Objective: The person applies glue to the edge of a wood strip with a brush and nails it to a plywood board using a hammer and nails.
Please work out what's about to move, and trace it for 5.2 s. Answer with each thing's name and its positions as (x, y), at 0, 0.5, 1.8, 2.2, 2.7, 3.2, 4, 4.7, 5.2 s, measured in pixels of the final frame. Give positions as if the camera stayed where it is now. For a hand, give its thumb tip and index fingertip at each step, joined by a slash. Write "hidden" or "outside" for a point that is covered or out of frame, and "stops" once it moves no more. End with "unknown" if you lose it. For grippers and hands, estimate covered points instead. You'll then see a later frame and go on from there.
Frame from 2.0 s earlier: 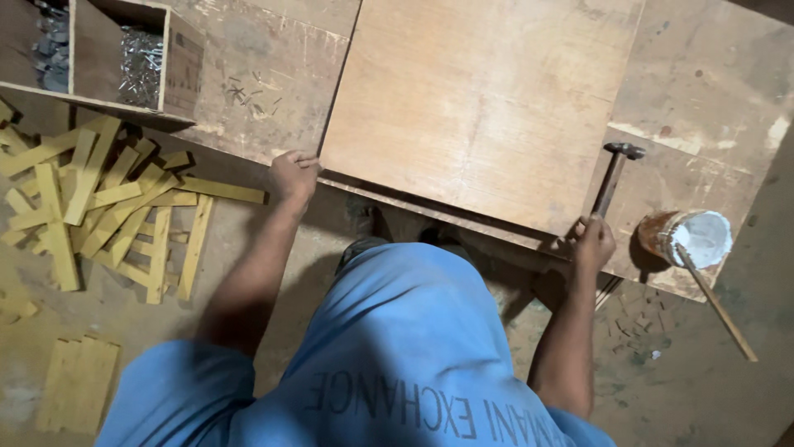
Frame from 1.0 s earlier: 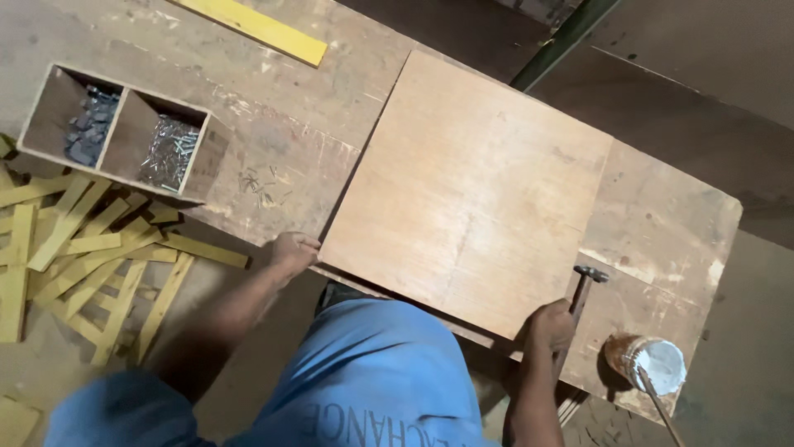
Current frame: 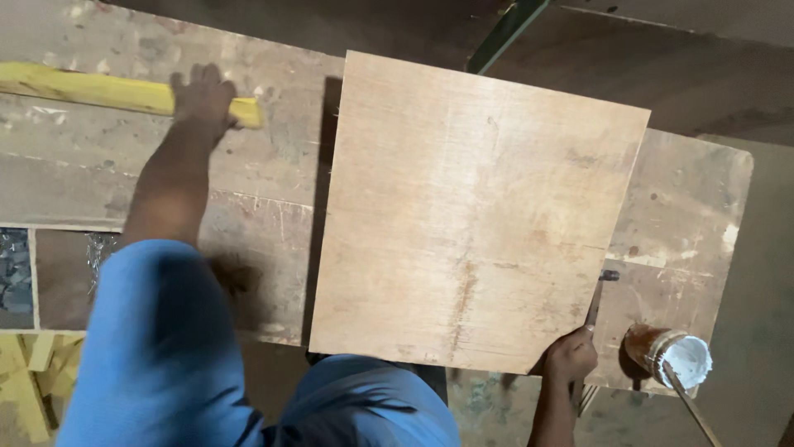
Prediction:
square plywood board: (474, 217) (471, 212) (467, 203) (464, 200) (464, 201) (465, 179) (469, 233) (455, 254) (451, 251)
long yellow wood strip: (124, 94) (218, 113) (343, 96) hidden hidden hidden hidden hidden hidden
left hand: (242, 113)/(235, 89) (185, 117)/(189, 99) (337, 105)/(335, 89) (342, 94)/(351, 80) (349, 94)/(351, 79) (313, 214)/(322, 203) (312, 336)/(319, 331) (308, 317)/(306, 312) (311, 309)/(301, 302)
right hand: (589, 326)/(569, 349) (588, 321)/(566, 344) (590, 314)/(569, 335) (592, 314)/(572, 334) (595, 314)/(576, 335) (588, 305)/(588, 309) (560, 337)/(578, 326) stops

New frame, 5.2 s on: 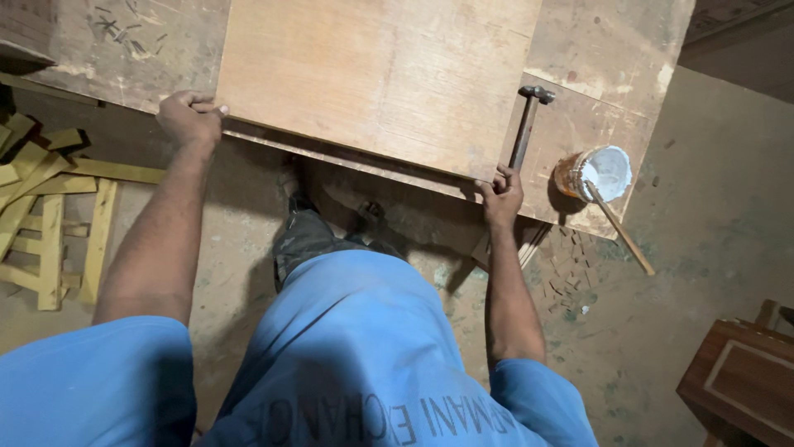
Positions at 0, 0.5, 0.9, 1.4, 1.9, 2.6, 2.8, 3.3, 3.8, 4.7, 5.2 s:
square plywood board: (376, 70) (379, 66) (384, 65) (373, 70) (321, 90) stops
ball-peen hammer: (521, 140) (521, 140) (521, 140) (521, 140) (520, 151) (326, 199) (309, 203) (297, 195) (258, 184) (250, 169) (259, 170)
left hand: (225, 111)/(213, 100) (223, 112)/(202, 97) (223, 116)/(207, 100) (220, 112)/(204, 104) (189, 108)/(182, 102) (134, 22)/(137, 16) (169, 59)/(171, 54) (194, 94)/(195, 93) stops
right hand: (481, 183)/(498, 166) (482, 180)/(494, 167) (486, 179)/(499, 167) (506, 181)/(515, 174) (498, 195)/(497, 207) (303, 257)/(307, 275) (287, 259)/(292, 275) (274, 254)/(276, 271) (252, 247)/(256, 254) (244, 235)/(254, 234) (253, 236)/(265, 241)

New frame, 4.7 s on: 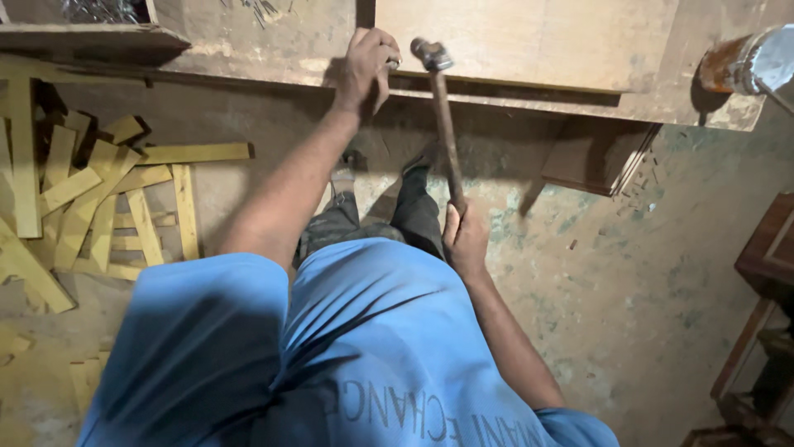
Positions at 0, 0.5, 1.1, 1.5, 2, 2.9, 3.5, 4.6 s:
ball-peen hammer: (447, 134) (445, 136) (449, 136) (450, 134) (459, 135) (642, 183) (644, 170) (512, 143)
long yellow wood strip: (506, 83) (506, 83) (504, 81) (505, 81) (503, 81) (486, 73) (493, 66) (501, 54)
small steel nail: (396, 63) (397, 65) (392, 45) stops
left hand: (387, 59)/(393, 59) (388, 62)/(394, 61) (378, 60)/(365, 47) (379, 58)/(364, 45) (382, 59)/(364, 47) (361, 55)/(353, 43) (365, 42)/(348, 24) (389, 41)/(364, 42)
right hand: (449, 204)/(451, 201) (447, 204)/(451, 207) (448, 201)/(452, 208) (450, 201)/(452, 207) (458, 200)/(461, 208) (621, 201)/(606, 204) (629, 193)/(618, 201) (519, 204)/(519, 212)

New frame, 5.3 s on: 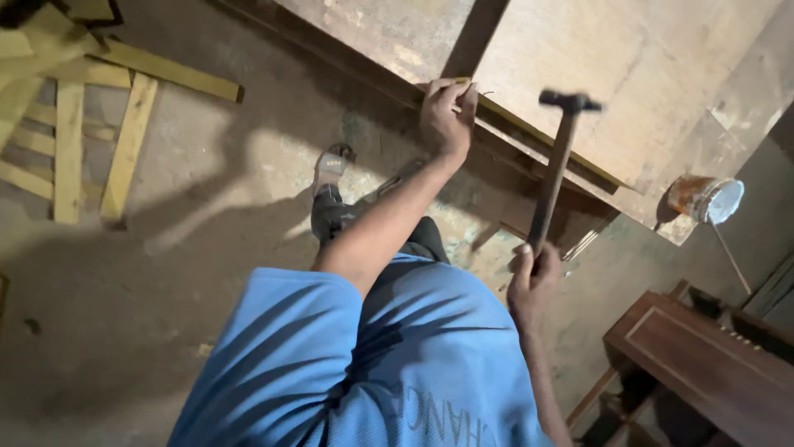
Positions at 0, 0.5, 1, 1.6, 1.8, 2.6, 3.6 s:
ball-peen hammer: (552, 180) (506, 78) (483, 64) (487, 80) (482, 79) (553, 89) (499, 191)
long yellow wood strip: (540, 134) (527, 126) (530, 121) (531, 126) (527, 125) (529, 136) (566, 183)
left hand: (471, 85)/(464, 82) (478, 74)/(444, 59) (481, 70)/(424, 52) (479, 74)/(424, 54) (480, 76)/(422, 55) (472, 76)/(438, 45) unknown
right hand: (526, 246)/(525, 246) (583, 143)/(578, 110) (555, 104)/(546, 68) (564, 118)/(554, 89) (561, 116)/(552, 82) (579, 154)/(587, 138) (468, 242)/(473, 238)

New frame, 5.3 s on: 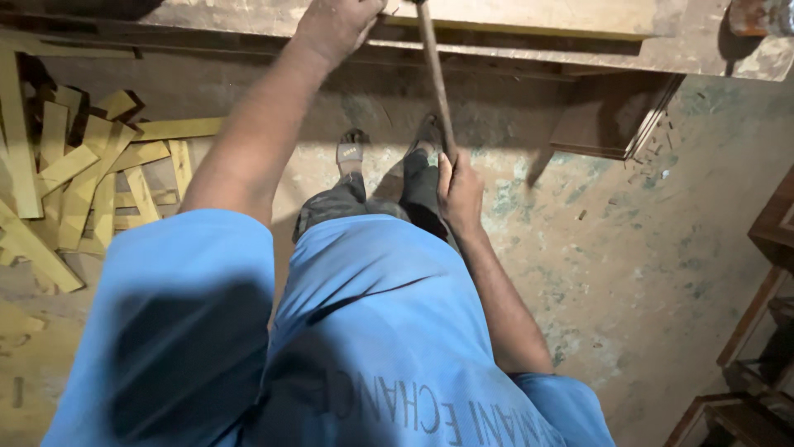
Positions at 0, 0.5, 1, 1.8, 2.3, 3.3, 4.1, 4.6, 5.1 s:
ball-peen hammer: (437, 81) (521, 99) (444, 79) (442, 81) (514, 149) (485, 163) (486, 160) (499, 150) (530, 135)
right hand: (443, 156)/(448, 153) (470, 174)/(468, 164) (444, 159)/(446, 155) (446, 163)/(448, 161) (448, 177)/(449, 176) (468, 220)/(466, 226) (469, 214)/(466, 223) (477, 208)/(470, 214) (512, 194)/(502, 201)

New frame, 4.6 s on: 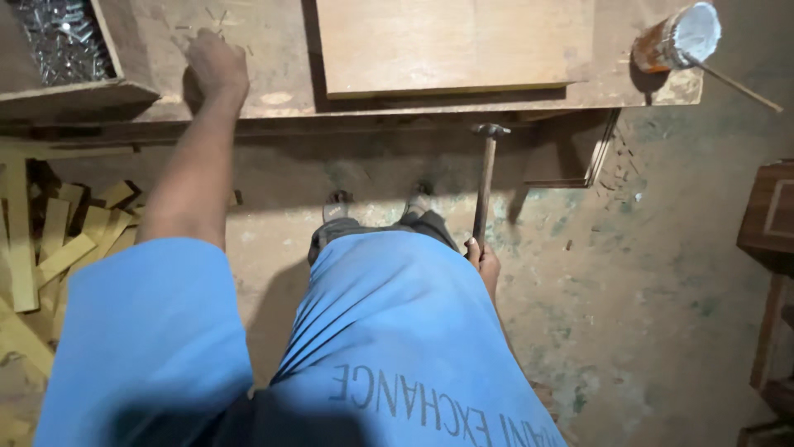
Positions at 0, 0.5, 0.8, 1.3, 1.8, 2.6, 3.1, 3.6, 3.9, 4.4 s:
ball-peen hammer: (484, 190) (508, 175) (522, 171) (518, 167) (496, 148) (491, 127) (468, 133) (461, 118) (462, 116) (480, 123)
small bunch of steel nails: hidden (375, 44) (431, 44) (413, 50) (410, 61) (399, 86) stops
left hand: (226, 44)/(216, 41) (377, 50)/(378, 56) (432, 45)/(429, 49) (415, 45)/(417, 34) (410, 58)/(408, 46) (395, 81)/(400, 80) (398, 82)/(401, 79) (402, 78)/(402, 83) (396, 81)/(399, 85) (394, 95)/(392, 82)
right hand: (472, 242)/(466, 248) (501, 225)/(494, 233) (520, 224)/(513, 231) (526, 217)/(521, 225) (514, 199)/(512, 208) (510, 193)/(508, 195) (498, 186)/(501, 188) (495, 175)/(496, 171) (497, 177)/(499, 173) (508, 180)/(509, 180)

